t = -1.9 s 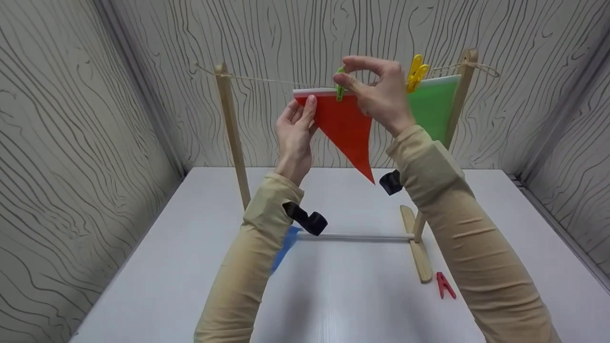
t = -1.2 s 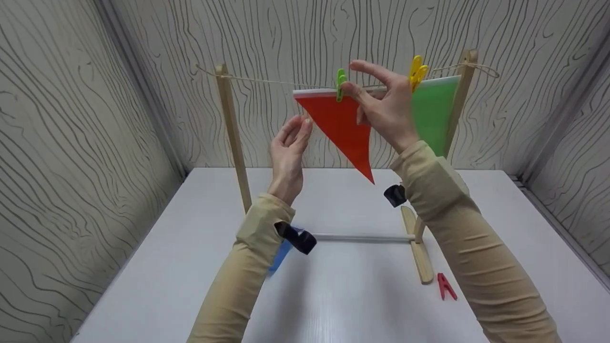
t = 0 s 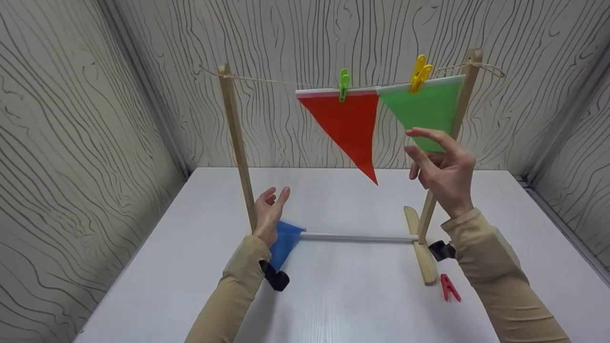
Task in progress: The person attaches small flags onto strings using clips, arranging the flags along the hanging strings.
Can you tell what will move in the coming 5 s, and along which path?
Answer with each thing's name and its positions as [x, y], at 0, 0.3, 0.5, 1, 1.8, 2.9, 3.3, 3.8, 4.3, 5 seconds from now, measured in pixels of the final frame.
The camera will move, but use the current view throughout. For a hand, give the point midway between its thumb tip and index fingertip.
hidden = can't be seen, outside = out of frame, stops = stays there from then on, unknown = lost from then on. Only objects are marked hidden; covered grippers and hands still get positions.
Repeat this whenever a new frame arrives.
red clothespin: [448, 287] [448, 287] [448, 287] [448, 287] [448, 287] [448, 285] [446, 279] [445, 273] [445, 269] [444, 266]
left hand: [289, 198] [288, 215] [289, 221] [287, 230] [290, 236] [290, 238] [291, 236] [294, 236] [293, 236] [291, 232]
right hand: [415, 151] [422, 172] [422, 184] [431, 212] [455, 254] [452, 295] [451, 291] [451, 287] [453, 284] [452, 282]

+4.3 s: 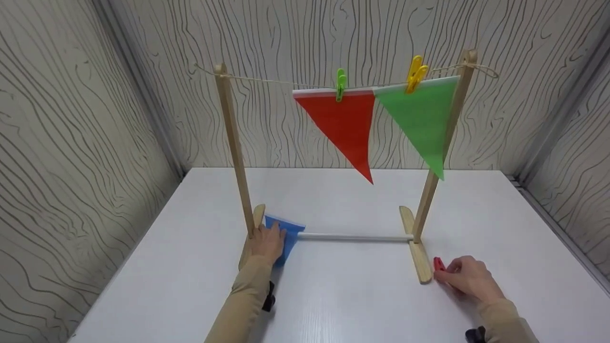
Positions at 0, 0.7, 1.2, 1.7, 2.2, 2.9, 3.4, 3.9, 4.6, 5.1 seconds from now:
blue triangular flag: [284, 237] [284, 235] [288, 234] [288, 230] [286, 228] [285, 223] [286, 220] [290, 209] [288, 198] [286, 185]
red clothespin: [440, 268] [439, 265] [439, 261] [438, 259] [435, 256] [419, 249] [410, 239] [399, 229] [378, 208] [381, 195]
left hand: [289, 237] [287, 232] [288, 232] [288, 224] [289, 226] [293, 219] [291, 210] [292, 200] [284, 184] [278, 175]
right hand: [447, 283] [446, 281] [446, 277] [445, 275] [443, 273] [426, 264] [418, 255] [407, 244] [388, 221] [389, 207]

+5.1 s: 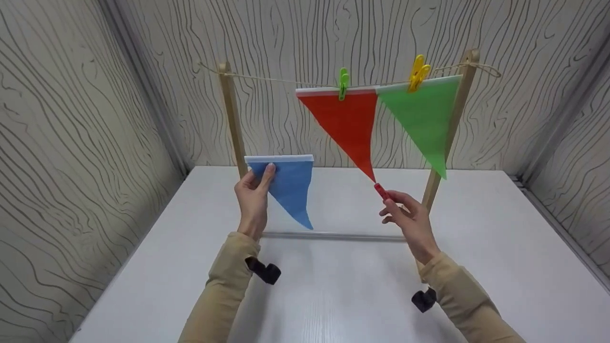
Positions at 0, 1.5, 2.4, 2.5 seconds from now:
blue triangular flag: [289, 183] [280, 153] [273, 135] [273, 132]
red clothespin: [383, 193] [373, 137] [339, 102] [332, 97]
left hand: [280, 173] [266, 143] [256, 122] [256, 120]
right hand: [391, 206] [393, 147] [360, 105] [355, 101]

